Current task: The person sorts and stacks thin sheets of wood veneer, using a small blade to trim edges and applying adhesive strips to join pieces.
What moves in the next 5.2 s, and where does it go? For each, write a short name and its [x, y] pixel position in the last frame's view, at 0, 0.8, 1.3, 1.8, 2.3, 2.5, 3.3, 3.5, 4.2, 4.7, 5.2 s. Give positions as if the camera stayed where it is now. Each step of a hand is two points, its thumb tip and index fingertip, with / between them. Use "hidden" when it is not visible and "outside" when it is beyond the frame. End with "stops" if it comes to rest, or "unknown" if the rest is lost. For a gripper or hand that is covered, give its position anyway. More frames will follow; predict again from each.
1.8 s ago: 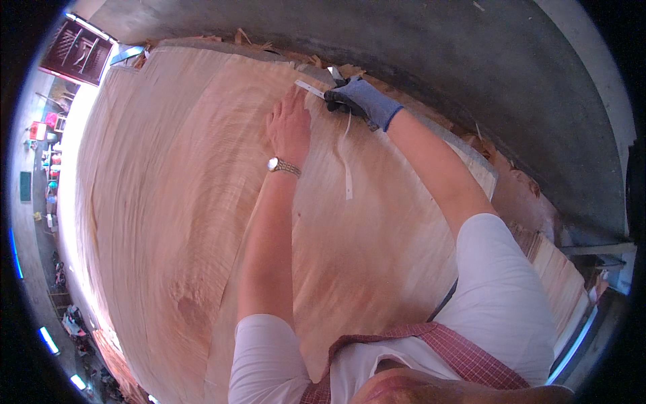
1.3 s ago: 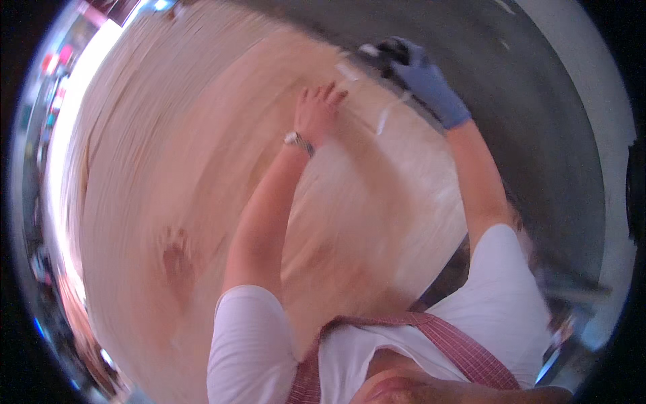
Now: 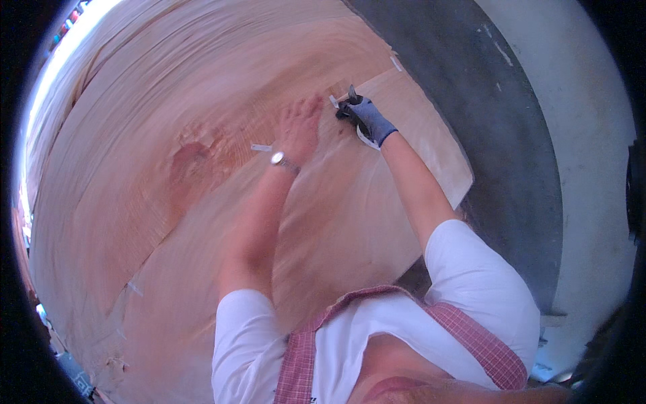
small metal utility knife: [352, 94] [202, 166] [169, 208] [173, 304] [108, 228] [90, 254] [140, 243] [161, 239] [96, 248] [171, 166] [202, 129]
white adhesive tape strip: [361, 136] [200, 190] [207, 222] [178, 329] [162, 305] [153, 309] [141, 291] [139, 290] [140, 311] [130, 324] [139, 262]
left hand: [320, 125]/[318, 100] [193, 238]/[166, 236] [183, 245]/[163, 231] [159, 240]/[138, 228] [113, 255]/[101, 255] [103, 264]/[93, 264] [102, 249]/[91, 262] [102, 251]/[93, 264] [106, 255]/[81, 259] [119, 269]/[100, 257] [146, 186]/[137, 188]
right hand: [342, 101]/[341, 103] [202, 187]/[212, 184] [173, 228]/[184, 213] [175, 322]/[173, 306] [114, 239]/[110, 228] [97, 256]/[94, 246] [147, 243]/[144, 233] [171, 241]/[165, 228] [104, 259]/[102, 256] [171, 175]/[174, 167] [199, 137]/[199, 130]

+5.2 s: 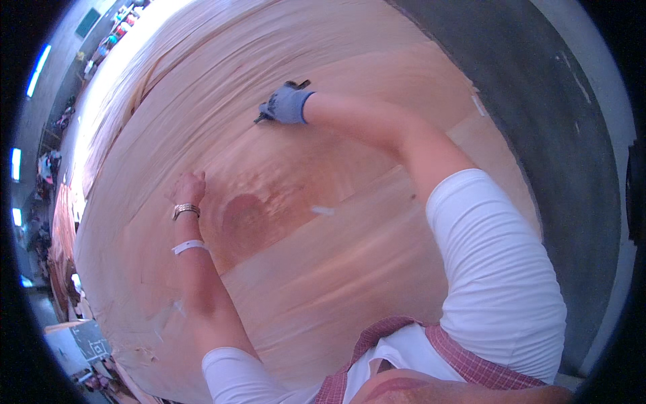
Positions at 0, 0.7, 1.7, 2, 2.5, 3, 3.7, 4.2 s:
small metal utility knife: [266, 115] [449, 76] [389, 113] [383, 111] [220, 338] [175, 342] [129, 271] [139, 262]
white adhesive tape strip: [190, 245] [193, 254] outside outside [227, 334] [184, 356] [133, 283] [147, 267]
long thin veneer offcut: [146, 237] [180, 221] [147, 343] [202, 401] [207, 364] stops
left hand: [206, 171]/[197, 173] [220, 188]/[204, 181] outside outside [142, 257]/[145, 249] [158, 268]/[149, 262] [148, 287]/[140, 284] [147, 285]/[142, 279]
right hand: [264, 122]/[264, 116] [454, 85]/[452, 79] [394, 116]/[391, 107] [385, 115]/[380, 106] [229, 354]/[221, 340] [188, 362]/[198, 359] [133, 284]/[140, 284] [142, 264]/[144, 254]

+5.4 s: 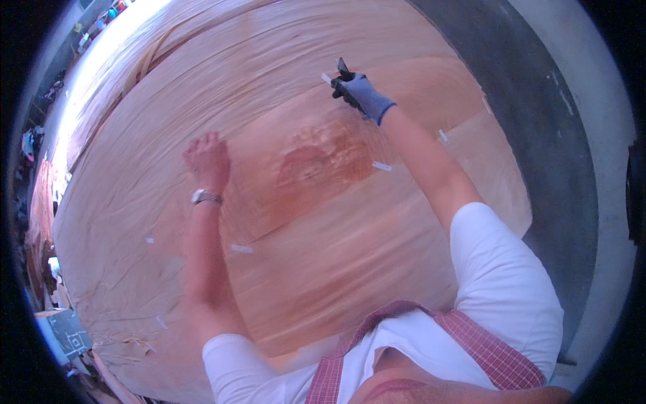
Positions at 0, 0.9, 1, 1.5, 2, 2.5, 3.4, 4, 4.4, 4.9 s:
small metal utility knife: [344, 71] [459, 55] [460, 53] [444, 50] [451, 50] [466, 84] [322, 338] outside outside outside
white adhesive tape strip: [328, 79] [445, 54] [453, 53] [435, 55] [435, 63] hidden hidden hidden hidden hidden
long thin veneer offcut: [298, 359] [298, 359] [298, 359] [298, 359] [298, 359] [298, 359] outside outside outside outside
left hand: [228, 146]/[222, 135] [337, 104]/[324, 88] [335, 111]/[321, 94] [333, 114]/[319, 97] [335, 116]/[321, 98] [348, 164]/[316, 142] [220, 376]/[220, 373] outside outside outside
right hand: [328, 79]/[331, 84] [446, 55]/[445, 59] [445, 53]/[444, 57] [435, 54]/[438, 60] [436, 59]/[445, 54] [456, 88]/[454, 82] [323, 343]/[323, 335] outside outside outside

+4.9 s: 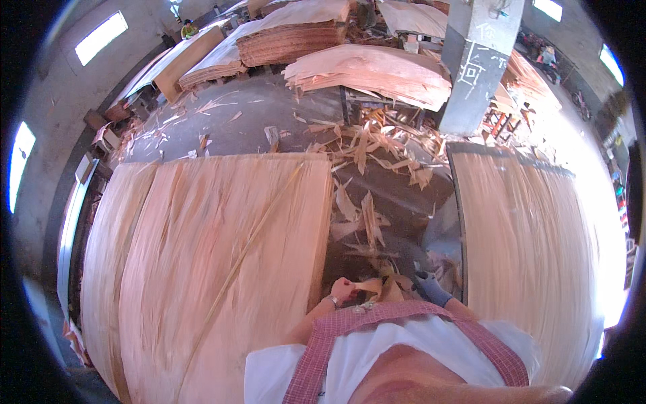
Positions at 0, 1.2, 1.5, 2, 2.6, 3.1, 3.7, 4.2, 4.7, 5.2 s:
small metal utility knife: [418, 270] [320, 112] [285, 135] [248, 178] [208, 228] [200, 239] [211, 246] [202, 247] [216, 240] [216, 242]
long bamboo stick: [237, 265] [239, 285] [297, 252] [303, 230] [282, 250] [284, 250] [283, 247] [272, 263] [238, 239] [238, 239]
left hand: [354, 284]/[352, 284] [290, 200]/[294, 197] [327, 173]/[334, 167] [343, 155]/[346, 150] [328, 144]/[331, 136] [324, 143]/[325, 136] [322, 143]/[322, 137] [311, 160]/[318, 158] [215, 251]/[203, 255] [217, 257]/[210, 259]
right hand: [411, 276]/[409, 277] [318, 115]/[320, 118] [288, 136]/[289, 139] [253, 178]/[250, 183] [213, 227]/[208, 228] [206, 238]/[207, 240] [213, 242]/[212, 245] [207, 243]/[206, 244] [213, 235]/[210, 237] [213, 236]/[211, 237]

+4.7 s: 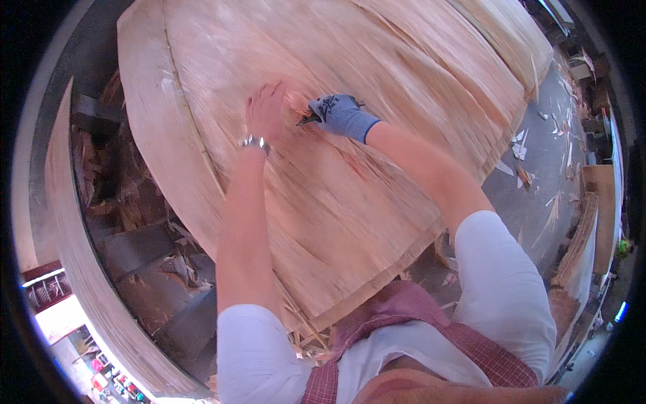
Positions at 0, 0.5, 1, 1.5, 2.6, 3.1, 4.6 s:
small metal utility knife: [308, 119] [305, 117] [445, 211] [311, 105] [304, 107] [274, 131] hidden
left hand: [277, 110]/[283, 87] [284, 107]/[293, 93] [287, 105]/[292, 87] [280, 104]/[291, 90] [230, 116]/[226, 104] [245, 151]/[252, 132] [254, 226]/[234, 215]
right hand: [317, 118]/[321, 111] [316, 117]/[320, 113] [435, 229]/[437, 212] [313, 121]/[322, 106] [291, 122]/[290, 130] [259, 136]/[256, 144] [514, 237]/[518, 233]

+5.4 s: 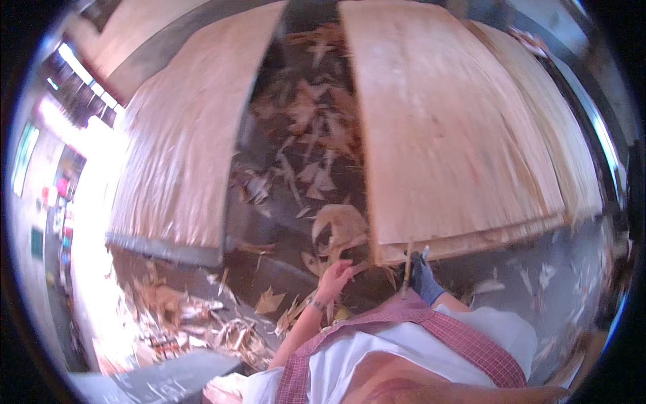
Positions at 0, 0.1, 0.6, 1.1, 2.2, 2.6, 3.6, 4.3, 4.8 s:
small metal utility knife: [424, 255] [415, 258] [268, 207] [188, 196] [168, 227] [170, 213] [213, 188] [493, 196] [560, 178]
long bamboo stick: [412, 217] [403, 206] [258, 130] [187, 145] [166, 194] [168, 204] hidden hidden hidden
large taped veneer sheet: [187, 141] [187, 141] [187, 141] [187, 141] [190, 158] [199, 156] [203, 143] [334, 132] [418, 121]
left hand: [354, 269]/[354, 262] [313, 294]/[313, 288] [228, 310]/[229, 307] [143, 257]/[146, 256] [133, 178]/[134, 179] [184, 170]/[185, 169] [169, 215]/[176, 210] [238, 232]/[257, 228] [310, 199]/[315, 196]
right hand: [421, 252]/[410, 253] [405, 254]/[398, 255] [260, 205]/[262, 209] [182, 197]/[183, 201] [164, 227]/[166, 232] [165, 216]/[169, 215] [202, 190]/[206, 196] [483, 191]/[480, 191] [555, 175]/[551, 175]

